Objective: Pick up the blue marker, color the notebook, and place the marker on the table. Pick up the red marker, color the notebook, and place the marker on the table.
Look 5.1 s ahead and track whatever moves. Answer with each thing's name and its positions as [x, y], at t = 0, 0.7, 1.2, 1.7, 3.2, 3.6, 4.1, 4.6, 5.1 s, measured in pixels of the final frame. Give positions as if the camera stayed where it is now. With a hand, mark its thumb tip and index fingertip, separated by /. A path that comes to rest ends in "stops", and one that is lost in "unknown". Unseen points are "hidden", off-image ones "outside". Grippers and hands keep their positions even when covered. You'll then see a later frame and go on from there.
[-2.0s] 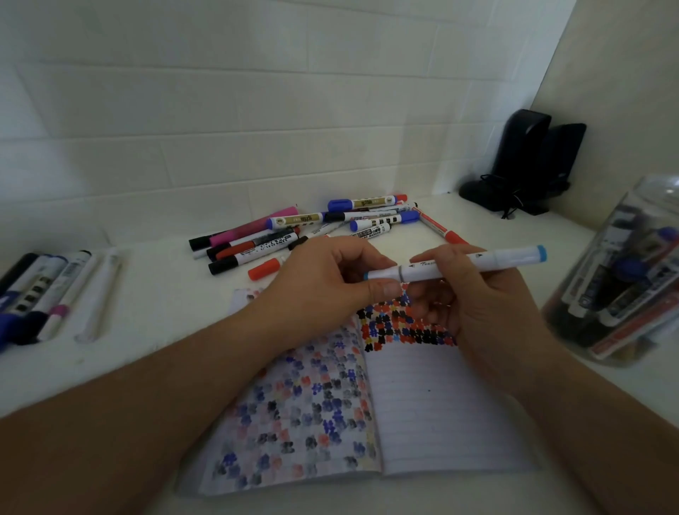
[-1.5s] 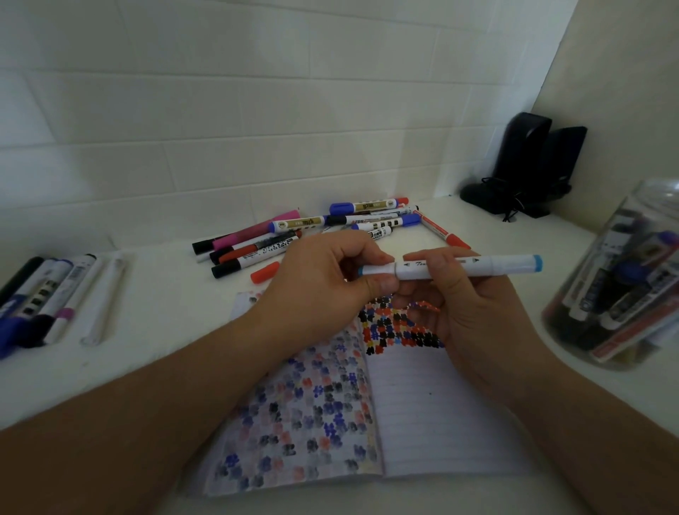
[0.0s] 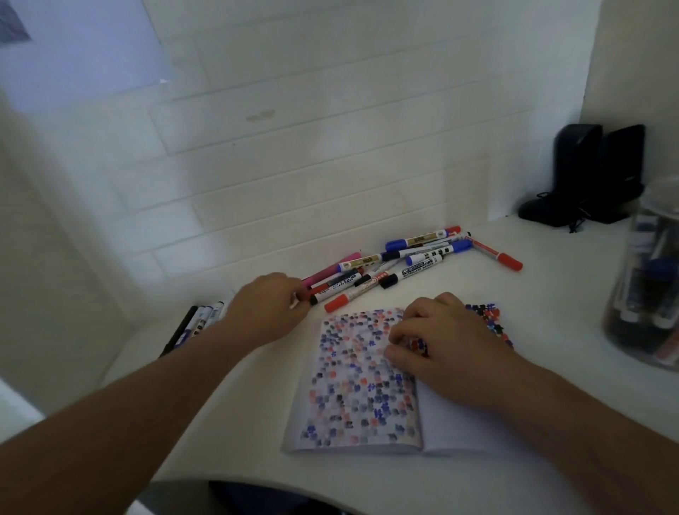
white marker with red cap: [355, 291] [465, 292] [446, 302] [474, 314] [469, 317] [465, 320] [468, 317] [467, 290] [442, 294]
left hand: [310, 299]/[306, 300] [437, 300]/[447, 304] [439, 314]/[438, 291] [421, 345]/[431, 341] [422, 345]/[431, 344] [421, 346]/[430, 345] [410, 324]/[436, 325] [415, 314]/[418, 304] [416, 301]/[421, 301]
right hand: [381, 344]/[383, 334] [429, 271]/[423, 258] [423, 282]/[423, 276] [438, 329]/[457, 333] [439, 332]/[462, 337] [436, 336]/[458, 342] [438, 334]/[460, 338] [465, 290]/[451, 291] [443, 285]/[438, 295]

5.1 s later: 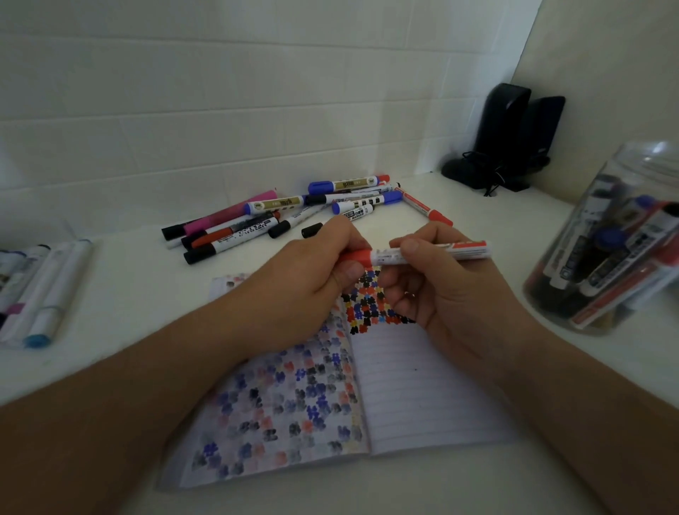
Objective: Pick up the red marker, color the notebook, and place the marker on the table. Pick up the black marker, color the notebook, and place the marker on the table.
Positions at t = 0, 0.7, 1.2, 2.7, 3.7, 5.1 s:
white marker with red cap: [416, 255] [404, 220] [142, 244] hidden [87, 284] [87, 284]
white whiteboard marker with black cap: [232, 240] [232, 240] [232, 240] [343, 199] [434, 275] [429, 282]
left hand: [363, 260]/[369, 261] [377, 257]/[374, 274] [144, 247]/[163, 238] [306, 212]/[317, 216] [362, 312]/[373, 306] [361, 313]/[369, 310]
right hand: [401, 242]/[396, 255] [378, 230]/[373, 224] [328, 321]/[311, 297] [361, 260]/[345, 225] [379, 296]/[400, 302] [381, 301]/[404, 304]

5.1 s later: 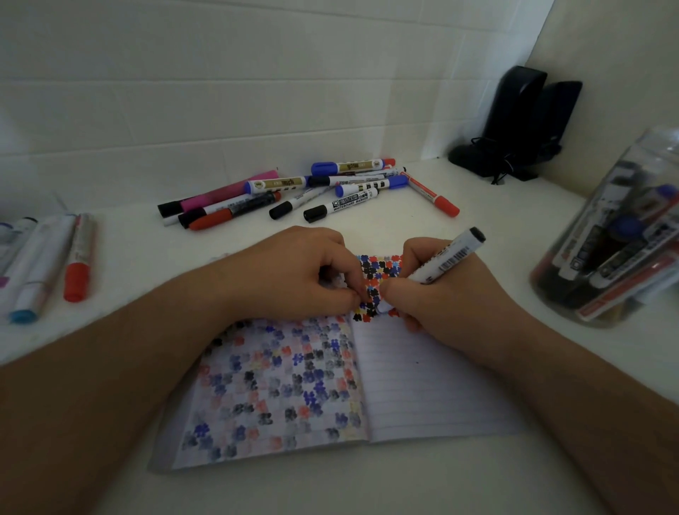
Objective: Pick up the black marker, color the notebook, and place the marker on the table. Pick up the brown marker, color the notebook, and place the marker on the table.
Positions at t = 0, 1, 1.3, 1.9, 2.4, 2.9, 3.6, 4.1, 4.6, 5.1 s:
white whiteboard marker with black cap: [435, 269] [468, 230] [447, 235] [412, 238] [360, 206] [106, 249] [97, 256] [91, 261] stops
dark marker with brownish-red cap: [236, 209] [236, 209] [236, 209] [236, 209] [236, 209] [236, 209] [258, 207] [232, 171] [458, 243] [464, 234]
left hand: [363, 298]/[372, 296] [355, 255]/[354, 236] [364, 251]/[363, 234] [363, 247]/[364, 240] [354, 251]/[358, 243] [129, 261]/[142, 254] [235, 217]/[217, 209] [194, 181]/[182, 190] [404, 250]/[425, 247] [360, 284]/[372, 275]
right hand: [385, 287]/[409, 291] [419, 227]/[426, 224] [431, 229]/[415, 229] [395, 227]/[398, 238] [353, 235]/[357, 188] [309, 342]/[303, 293] [317, 314]/[307, 285] [331, 292]/[315, 279] [412, 208]/[391, 195] [401, 248]/[411, 264]

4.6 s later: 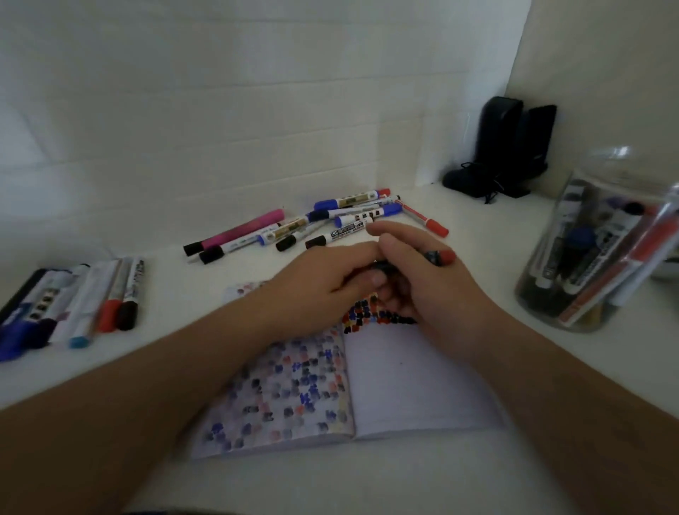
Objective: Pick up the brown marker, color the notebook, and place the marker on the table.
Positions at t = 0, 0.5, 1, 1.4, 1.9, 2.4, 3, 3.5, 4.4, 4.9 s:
dark marker with brownish-red cap: [408, 261] [403, 252] [396, 281] [390, 285] [392, 284] [393, 283] [397, 273] [384, 259] [356, 253] [185, 227]
left hand: [382, 270]/[401, 266] [350, 302]/[360, 294] [363, 314]/[360, 312] [363, 316]/[358, 314] [362, 315]/[361, 313] [362, 314]/[359, 313] [353, 298]/[359, 275] [350, 280]/[359, 269] [357, 261]/[361, 270] [203, 232]/[198, 212]
right hand: [384, 234]/[365, 225] [378, 268]/[386, 281] [375, 304]/[392, 309] [373, 309]/[389, 311] [372, 309]/[393, 310] [375, 304]/[393, 308] [367, 294]/[386, 292] [379, 258]/[384, 261] [353, 250]/[360, 251] [300, 338]/[295, 320]

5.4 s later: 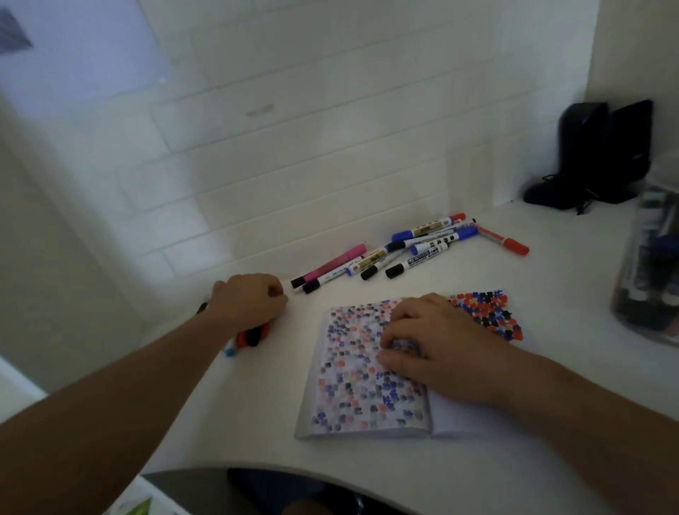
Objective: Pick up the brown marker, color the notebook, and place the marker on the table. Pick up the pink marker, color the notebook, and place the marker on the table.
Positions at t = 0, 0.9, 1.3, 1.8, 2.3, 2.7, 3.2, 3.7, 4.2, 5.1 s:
dark marker with brownish-red cap: [266, 324] [274, 308] stops
pink marker: [334, 263] [419, 223] [488, 256] [483, 274] [486, 276] [511, 263] [499, 291] [492, 299] [493, 297] [496, 294]
left hand: [283, 293]/[278, 296] [386, 251]/[393, 248] [447, 278]/[447, 290] [446, 284]/[447, 289] [453, 288]/[447, 297] [437, 290]/[433, 279] [435, 334]/[439, 330] stops
right hand: [377, 356]/[378, 347] [427, 259]/[424, 243] [487, 226]/[466, 258] [436, 276]/[462, 282] [445, 276]/[466, 286] [469, 265]/[477, 268] [448, 315]/[458, 314] [450, 317]/[467, 323] stops

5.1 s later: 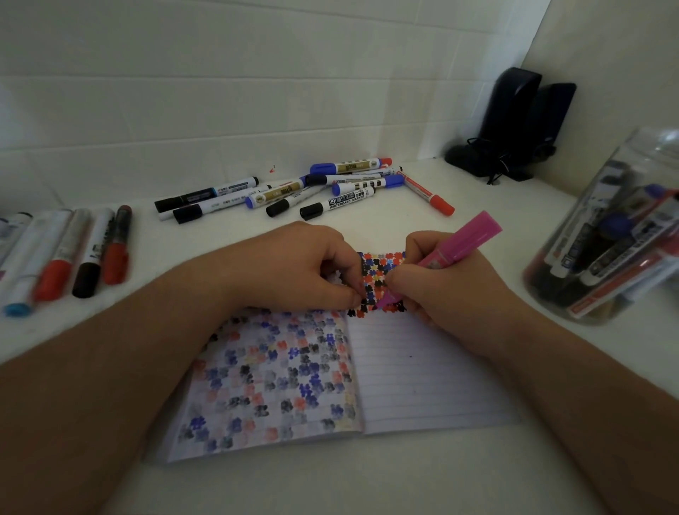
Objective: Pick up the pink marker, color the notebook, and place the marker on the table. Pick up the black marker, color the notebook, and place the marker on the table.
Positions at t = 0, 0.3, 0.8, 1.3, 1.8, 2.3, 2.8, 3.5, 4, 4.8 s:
pink marker: [442, 257] [437, 262] [474, 229] [453, 239] [444, 230] [418, 200] [135, 215] [82, 217] [72, 280] [72, 280]
slim black and white marker: [207, 194] [207, 194] [207, 194] [207, 194] [207, 194] [207, 194] [207, 194] [207, 194] [207, 194] [283, 120]
left hand: [365, 298]/[369, 294] [366, 298]/[371, 295] [351, 253]/[352, 231] [381, 265]/[386, 245] [382, 248]/[388, 232] [383, 232]/[380, 214] [144, 250]/[156, 247] [99, 242]/[104, 225] [149, 201]/[166, 181] [235, 149]/[247, 148]
right hand: [387, 279]/[410, 285] [385, 284]/[411, 287] [410, 227]/[435, 236] [396, 234]/[415, 243] [393, 218]/[411, 235] [392, 199]/[370, 214] [325, 289]/[307, 253] [331, 292]/[309, 262] [339, 285]/[314, 261] [353, 242]/[350, 215]

